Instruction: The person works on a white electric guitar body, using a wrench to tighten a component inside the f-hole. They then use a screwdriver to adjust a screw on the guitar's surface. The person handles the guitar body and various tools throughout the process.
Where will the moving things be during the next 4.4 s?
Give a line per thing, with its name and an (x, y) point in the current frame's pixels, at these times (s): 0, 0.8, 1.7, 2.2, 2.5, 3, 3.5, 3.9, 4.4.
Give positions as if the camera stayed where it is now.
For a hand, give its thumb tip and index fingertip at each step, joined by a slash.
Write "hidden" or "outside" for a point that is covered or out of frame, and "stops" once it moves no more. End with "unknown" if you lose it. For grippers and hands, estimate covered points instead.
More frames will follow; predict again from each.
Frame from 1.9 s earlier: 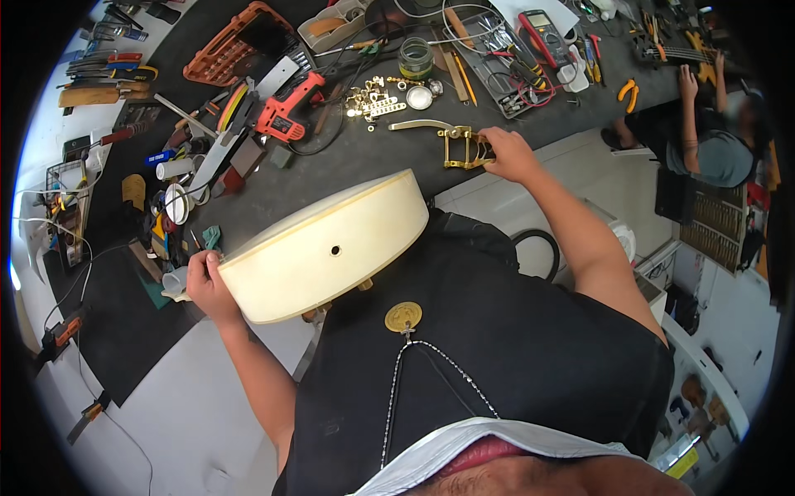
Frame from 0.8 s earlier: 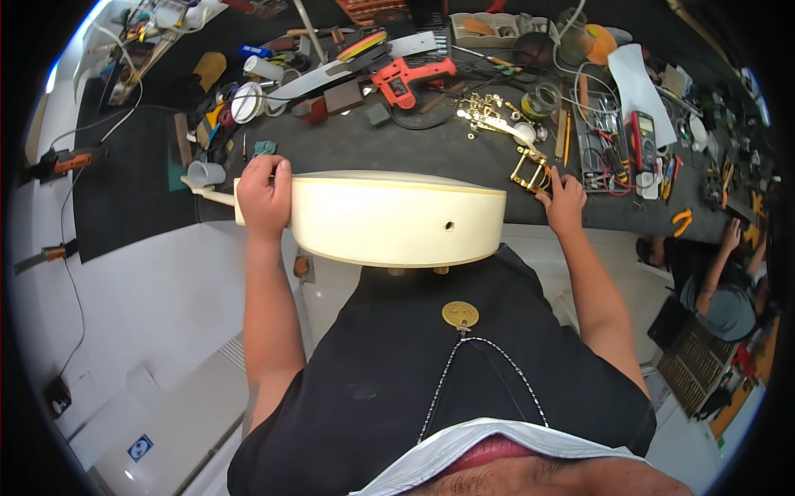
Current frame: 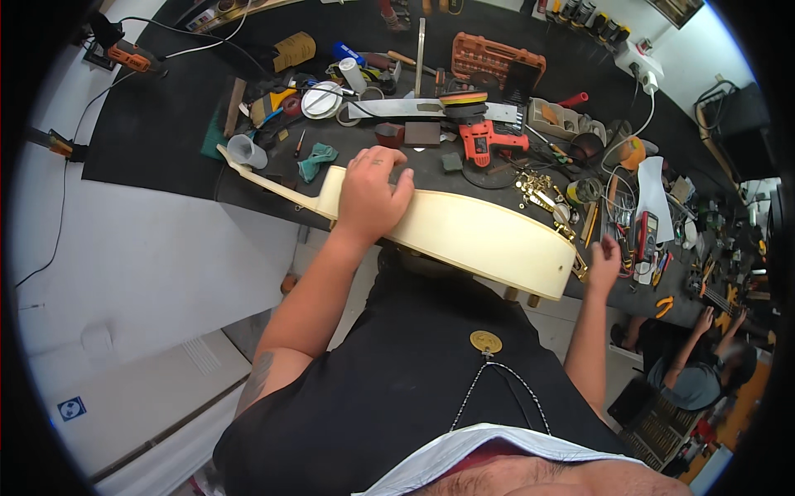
white hollow-body electric guitar: (453, 236) (413, 221) (420, 218) (420, 219) (417, 215) (421, 221) (420, 218) (419, 211) (454, 232)
left hand: (407, 174)/(400, 163) (379, 176)/(372, 177) (336, 157)/(339, 149) unknown
right hand: (596, 243)/(603, 235) (539, 199)/(546, 193) (537, 198)/(546, 201) (545, 207)/(554, 211) (546, 198)/(550, 200) (555, 199)/(559, 200) (549, 198)/(557, 202) (530, 184)/(540, 188) (488, 236)/(502, 208)

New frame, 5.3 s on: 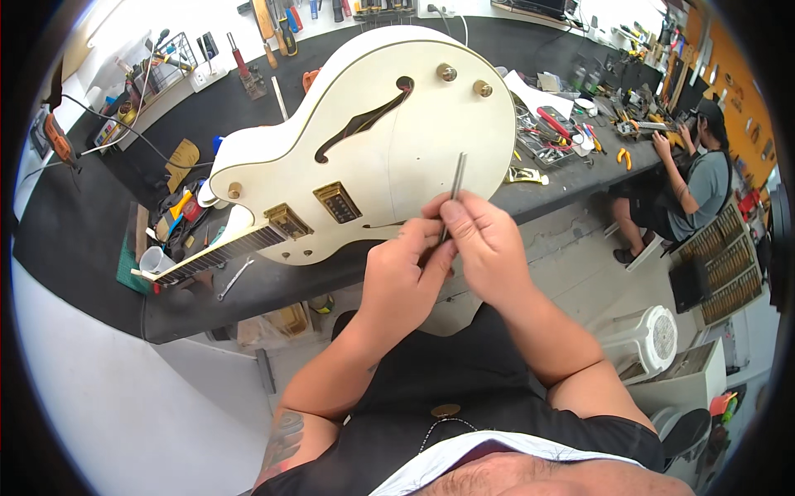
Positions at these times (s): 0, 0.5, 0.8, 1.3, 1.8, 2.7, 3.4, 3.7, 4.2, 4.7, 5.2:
long metal tweezers: (453, 196) (449, 170) (438, 140) (434, 108) (417, 90) (440, 95) (441, 106) (423, 95) (420, 91) stops
thin metal guide wire: (390, 180) (398, 137) (380, 122) (378, 125) (383, 125) (378, 128) (365, 128) stops
left hand: (449, 241)/(444, 233) (400, 146)/(389, 147) (374, 134)/(378, 143) (374, 136)/(377, 143) (382, 139)/(387, 146) (373, 139)/(378, 146) (363, 140)/(370, 145) (362, 139)/(370, 145) (364, 139)/(373, 146) (357, 138)/(365, 143) (358, 135)/(369, 141)
right hand: (451, 202)/(433, 208) (464, 183)/(440, 181) (458, 156)/(450, 140) (451, 123)/(462, 125) (438, 110)/(450, 112) (463, 110)/(471, 114) (458, 122)/(467, 113) (445, 109)/(463, 108) (438, 95)/(451, 88) stops

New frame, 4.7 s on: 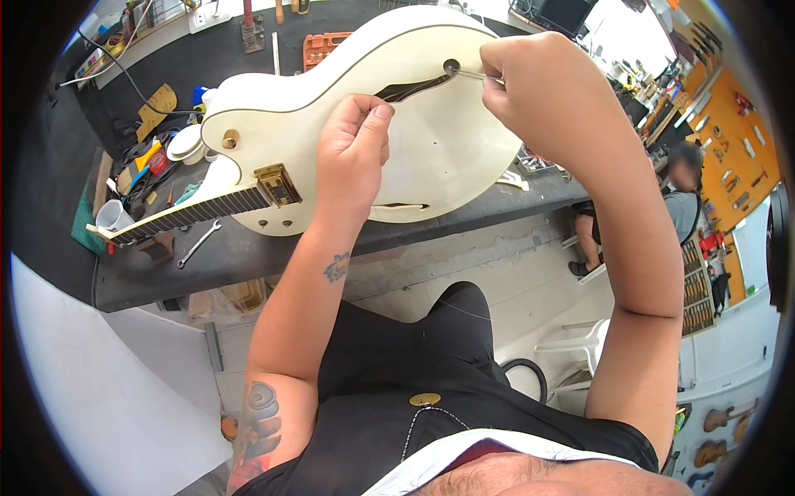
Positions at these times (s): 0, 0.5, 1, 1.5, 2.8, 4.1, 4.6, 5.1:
long metal tweezers: (478, 76) (472, 73) (465, 81) (474, 87) (461, 99) (442, 92) stops
thin metal guide wire: (396, 98) (402, 98) (396, 98) (395, 98) (386, 111) (371, 114) stops
left hand: (385, 107)/(391, 114) (390, 104)/(398, 113) (383, 103)/(393, 111) (381, 107)/(392, 114) (367, 134)/(380, 129) (357, 135)/(366, 132) stops
right hand: (495, 81)/(505, 87) (493, 84)/(504, 81) (485, 93)/(500, 95) (488, 97)/(506, 101) (474, 116)/(486, 120) (462, 101)/(473, 103) (457, 106)/(473, 113) (459, 113)/(462, 107)

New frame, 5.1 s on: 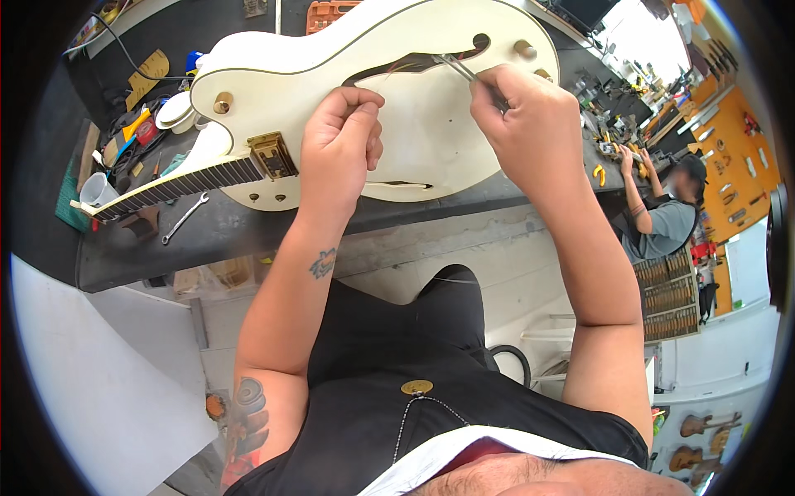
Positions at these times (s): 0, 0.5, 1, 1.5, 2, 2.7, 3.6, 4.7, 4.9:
long metal tweezers: (466, 73) (455, 75) (455, 83) (456, 84) (494, 82) (552, 54) (523, 57) (523, 45) (538, 55)
metal jack with red wires: (439, 58) (431, 59) (425, 61) (427, 63) (469, 59) (470, 55) (470, 55) (483, 56) (482, 58)
left hand: (373, 105)/(384, 104) (372, 103)/(384, 103) (367, 103)/(381, 104) (367, 104)/(383, 102) (365, 103)/(379, 102) (373, 97)/(380, 102) (367, 110)/(372, 111) (386, 94)/(386, 97) (389, 101)/(390, 103)
right hand: (485, 93)/(488, 87) (471, 95)/(479, 89) (470, 103)/(474, 95) (471, 111)/(477, 102) (508, 108)/(507, 104) (503, 79)/(512, 57) (476, 82)/(496, 58) (481, 67)/(496, 57) (488, 72)/(500, 58)

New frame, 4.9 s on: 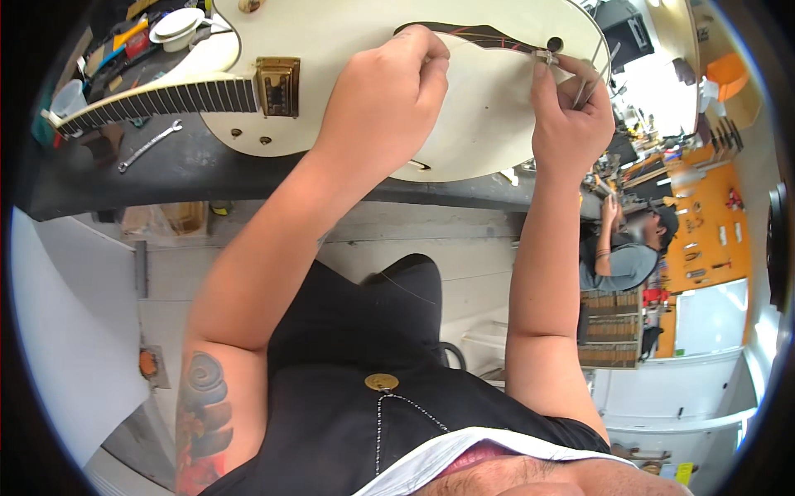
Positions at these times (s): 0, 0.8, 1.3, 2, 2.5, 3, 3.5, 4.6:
white hollow-body electric guitar: (453, 87) (453, 87) (453, 87) (453, 87) (453, 87) (453, 87) (451, 82) (419, 103)
long metal tweezers: (593, 74) (595, 73) (599, 93) (552, 75) (535, 57) stops
thin metal guide wire: (451, 37) (459, 36) (460, 30) (460, 28) (456, 27) (467, 31) hidden hidden
left hand: (438, 61)/(434, 64) (437, 50)/(433, 43) (449, 42)/(449, 46) (449, 49)/(450, 49) (439, 47)/(442, 51) (448, 53)/(444, 37) (451, 17)/outside (450, 23)/outside
right hand: (539, 71)/(553, 63) (539, 64)/(554, 65) (571, 103)/(575, 88) (561, 91)/(575, 76) (545, 64)/(555, 55) (549, 66)/(557, 57) (541, 68)/(546, 58) (539, 72)/(551, 68)

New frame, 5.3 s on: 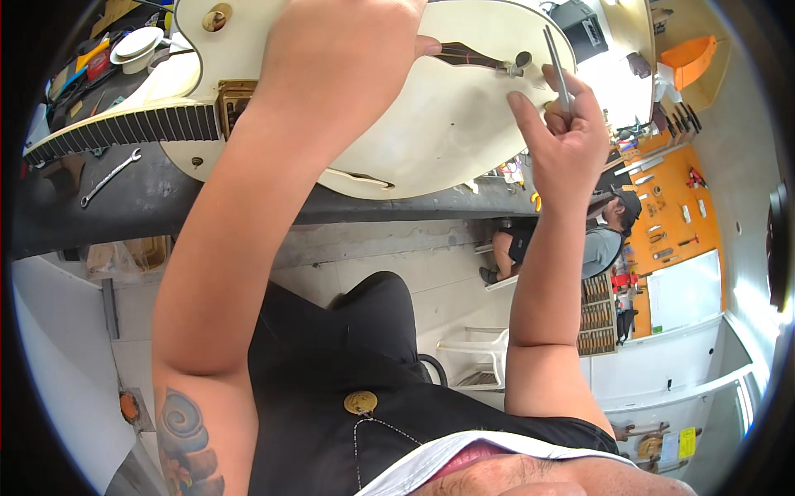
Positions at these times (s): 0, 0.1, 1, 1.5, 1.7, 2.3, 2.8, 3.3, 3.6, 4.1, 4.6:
long metal tweezers: (559, 73) (551, 68) (579, 63) (583, 77) (590, 80) (592, 80) (596, 84) (593, 77) (595, 87) (592, 90) (579, 86)
metal jack with red wires: (512, 69) (512, 69) (536, 72) (541, 81) (547, 85) stops
right hand: (513, 97)/(542, 83) (509, 92)/(533, 78) (550, 77)/(540, 77) (550, 86)/(542, 80) (555, 86)/(550, 78) (561, 91)/(549, 84) (558, 85)/(555, 75) (557, 82)/(550, 80) (556, 85)/(552, 78) (554, 92)/(549, 81) (550, 89)/(554, 87)

